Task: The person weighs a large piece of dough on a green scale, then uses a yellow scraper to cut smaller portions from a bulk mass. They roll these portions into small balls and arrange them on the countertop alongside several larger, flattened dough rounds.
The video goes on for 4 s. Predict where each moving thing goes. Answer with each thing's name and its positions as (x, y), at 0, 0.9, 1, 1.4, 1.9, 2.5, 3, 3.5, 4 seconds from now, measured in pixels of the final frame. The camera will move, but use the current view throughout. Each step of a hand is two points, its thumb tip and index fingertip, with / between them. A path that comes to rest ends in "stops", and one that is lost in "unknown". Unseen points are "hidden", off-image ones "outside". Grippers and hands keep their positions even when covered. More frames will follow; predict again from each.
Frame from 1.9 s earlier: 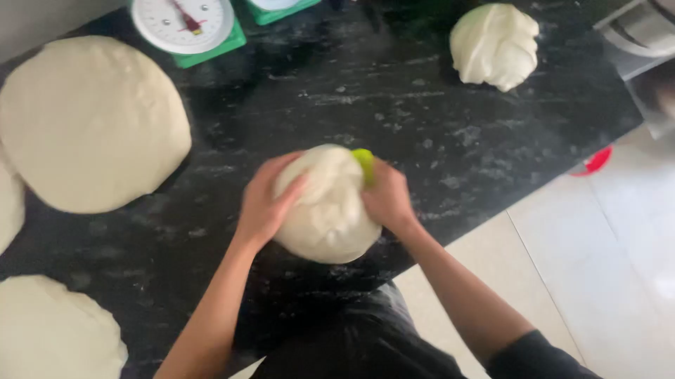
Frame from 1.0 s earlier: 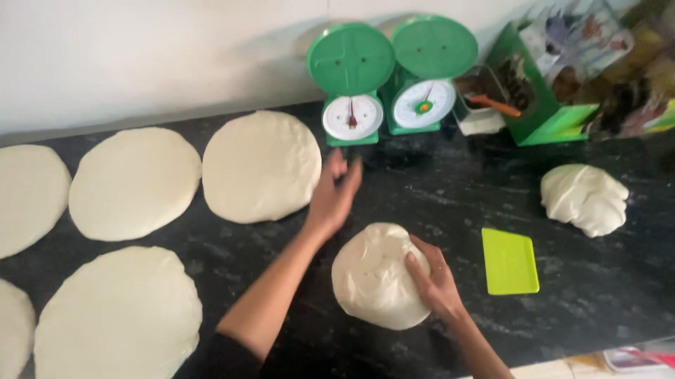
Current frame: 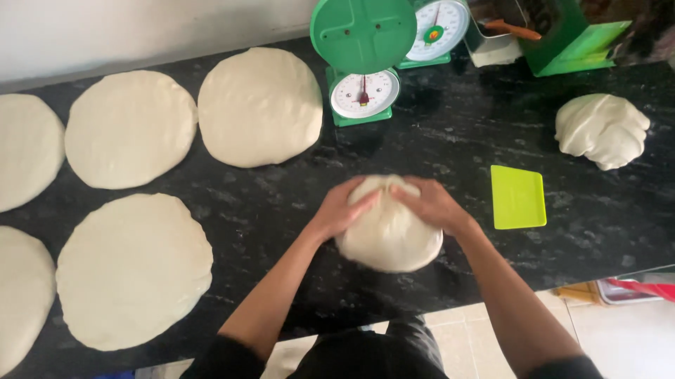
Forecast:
large piece of dough: (389, 226) (392, 158) (390, 88) (360, 13) (366, 29) stops
yellow dough scraper: (518, 198) (518, 198) (518, 198) (518, 198) (518, 198) (651, 158) outside outside (595, 106)
lumpy bulk dough mass: (601, 130) (601, 130) (601, 130) (601, 130) (601, 130) (601, 130) (613, 133) (595, 151) (582, 172)
left hand: (384, 201)/(376, 181) (360, 134)/(343, 105) (352, 58)/(327, 30) outside (272, 37)/(270, 28) (527, 159)/(512, 141) (616, 110)/(579, 99) (596, 171)/(536, 144) (591, 167)/(555, 137)
right hand: (391, 189)/(392, 189) (427, 137)/(425, 105) (431, 59)/(429, 22) outside (480, 129)/(522, 100) (587, 182)/(604, 175) (628, 99)/(647, 91) (603, 88)/(625, 85) (559, 138)/(572, 135)

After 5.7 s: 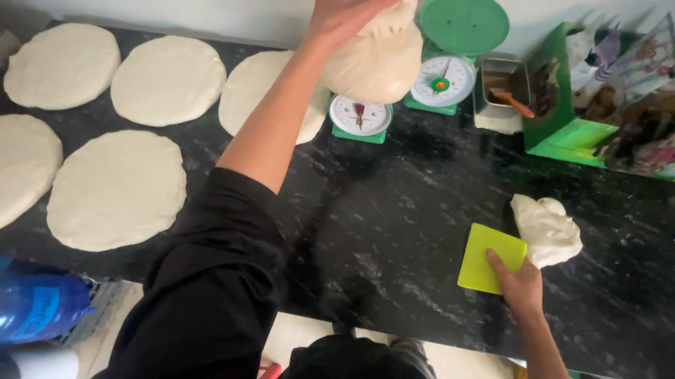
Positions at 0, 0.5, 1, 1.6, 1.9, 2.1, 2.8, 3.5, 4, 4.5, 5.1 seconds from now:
large piece of dough: (373, 65) (373, 65) (373, 65) (373, 65) (373, 65) (373, 65) (373, 65) (373, 65) (373, 65) (373, 65) (351, 33)
yellow dough scraper: (491, 259) (491, 259) (493, 260) (465, 238) (451, 234) (500, 241) (496, 279) (498, 276) (439, 257) (467, 227) (485, 243)
medium dough portion: hidden hidden (467, 49) (435, 244) (432, 258) (410, 249) (376, 25) (377, 62) (378, 93) (310, 208) (291, 197)
right hand: (490, 253)/(500, 254) (489, 252)/(500, 255) (492, 256)/(498, 259) (468, 233)/(481, 232) (453, 228)/(466, 226) (492, 234)/(506, 240) (498, 274)/(507, 280) (498, 270)/(507, 278) (456, 285)/(450, 268) (469, 217)/(487, 202) (388, 0)/(389, 26)

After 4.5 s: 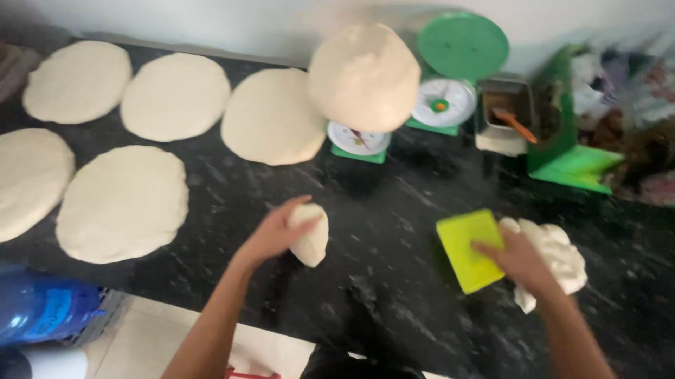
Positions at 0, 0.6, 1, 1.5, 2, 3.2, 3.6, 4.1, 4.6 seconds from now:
large piece of dough: (364, 78) (328, 47) (329, 29) (257, 83) (248, 237) (134, 234) (168, 219) (168, 215) (199, 205)
yellow dough scraper: (471, 251) (486, 264) stops
medium dough portion: (308, 234) (290, 222) (290, 222) (290, 222) hidden hidden hidden hidden hidden
left hand: (315, 223)/(304, 193) (336, 25)/(337, 37) (363, 28)/(347, 2) (291, 109)/(272, 67) (259, 218)/(255, 204) (179, 213)/(166, 190) (211, 219)/(217, 188) (210, 194)/(215, 169) (239, 190)/(244, 161)
right hand: (472, 244)/(492, 228) (390, 31)/(393, 53) (389, 26)/(385, 36) (348, 128)/(378, 87) (301, 218)/(332, 203) (269, 218)/(280, 207) (219, 217)/(238, 191) (207, 205)/(218, 172) (257, 203)/(257, 177)

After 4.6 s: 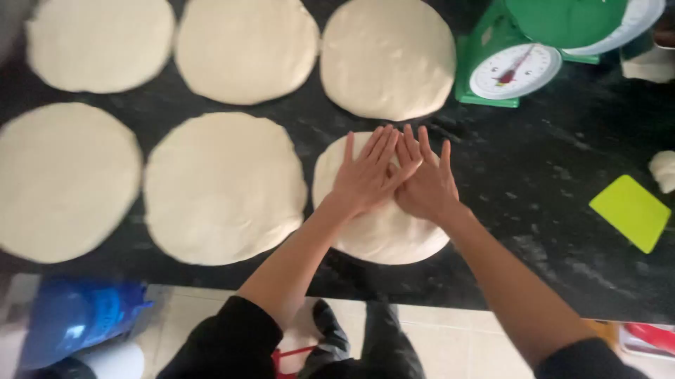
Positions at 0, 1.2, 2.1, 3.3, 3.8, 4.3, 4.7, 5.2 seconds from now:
large piece of dough: (384, 200) (385, 206) (394, 217) (395, 206) (390, 210) (393, 221) (393, 222) (392, 213)
left hand: (404, 173)/(387, 135) (370, 214)/(357, 178) (447, 205)/(425, 174) (356, 181)/(340, 154) (369, 240)/(367, 206) (379, 278)/(378, 243) (424, 276)/(420, 236) (432, 183)/(425, 155)
right hand: (401, 184)/(392, 152) (371, 202)/(377, 170) (435, 193)/(445, 163) (350, 163)/(354, 133) (372, 225)/(376, 193) (383, 267)/(383, 235) (430, 235)/(444, 204) (430, 177)/(429, 150)

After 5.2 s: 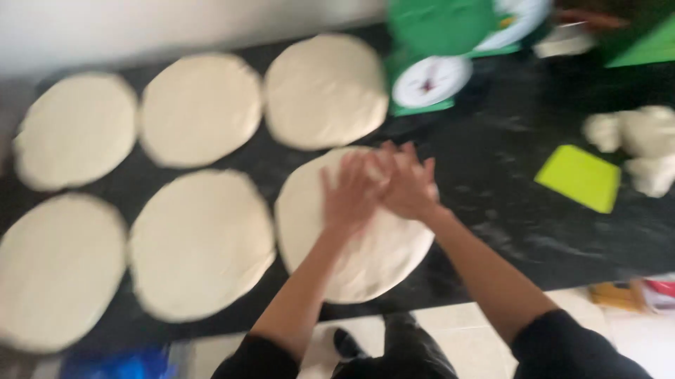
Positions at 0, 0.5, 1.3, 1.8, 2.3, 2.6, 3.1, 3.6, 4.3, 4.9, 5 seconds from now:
yellow dough scraper: (579, 178) (572, 169) outside (651, 183) outside (635, 194) (669, 176) (667, 187) (598, 192) (640, 174) (650, 172)
small dough ball: (602, 132) (602, 132) (596, 143) (652, 193) (633, 201) (617, 202) (560, 231) hidden hidden (570, 217) (515, 193)
left hand: (379, 190)/(369, 166) (380, 167)/(366, 153) (609, 157)/(603, 138) (672, 199)/(657, 176) (662, 202)/(630, 186) (638, 211)/(625, 192) (588, 217)/(566, 213) (573, 170)/(559, 177) (578, 204)/(557, 206) (594, 203)/(583, 207) (543, 181)/(532, 185)
right hand: (381, 184)/(374, 160) (555, 176)/(580, 149) outside (650, 186)/(646, 169) outside/(674, 170) (638, 190)/(635, 179) (668, 169)/(667, 161) (670, 185)/outside (591, 186)/(596, 183) (631, 170)/(636, 170) (642, 169)/(645, 171)

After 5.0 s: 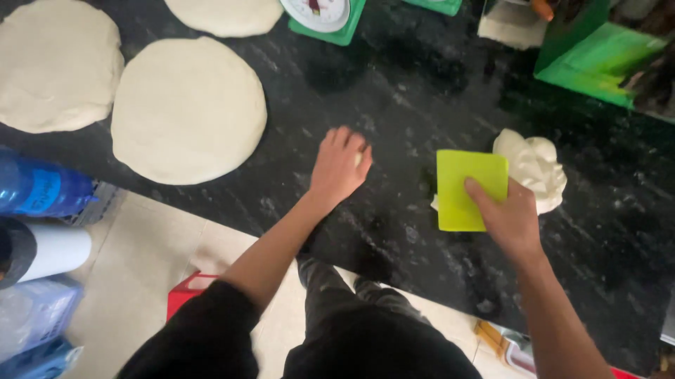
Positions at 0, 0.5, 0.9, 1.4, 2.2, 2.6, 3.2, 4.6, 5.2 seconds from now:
yellow dough scraper: (471, 191) (466, 186) (455, 182) (430, 161) (562, 239) (514, 182) (481, 183) (412, 206) (407, 175)
small dough ball: (359, 159) (335, 128) (316, 101) (290, 66) stops
small dough piece: hidden hidden hidden hidden hidden (497, 200) (407, 192) (354, 197) hidden
left hand: (376, 154)/(368, 154) (384, 149)/(370, 161) (367, 158)/(355, 161) (294, 42)/(287, 24) (377, 12)/(370, 11) (480, 209)/(485, 180) (397, 188)/(387, 179) (361, 191)/(358, 187) (362, 185)/(353, 186)
right hand: (460, 182)/(476, 190) (464, 182)/(471, 187) (452, 172)/(459, 175) (426, 157)/(438, 166) (553, 225)/(567, 255) (521, 195)/(538, 190) (474, 176)/(496, 181) (409, 201)/(426, 198) (397, 166)/(414, 167)

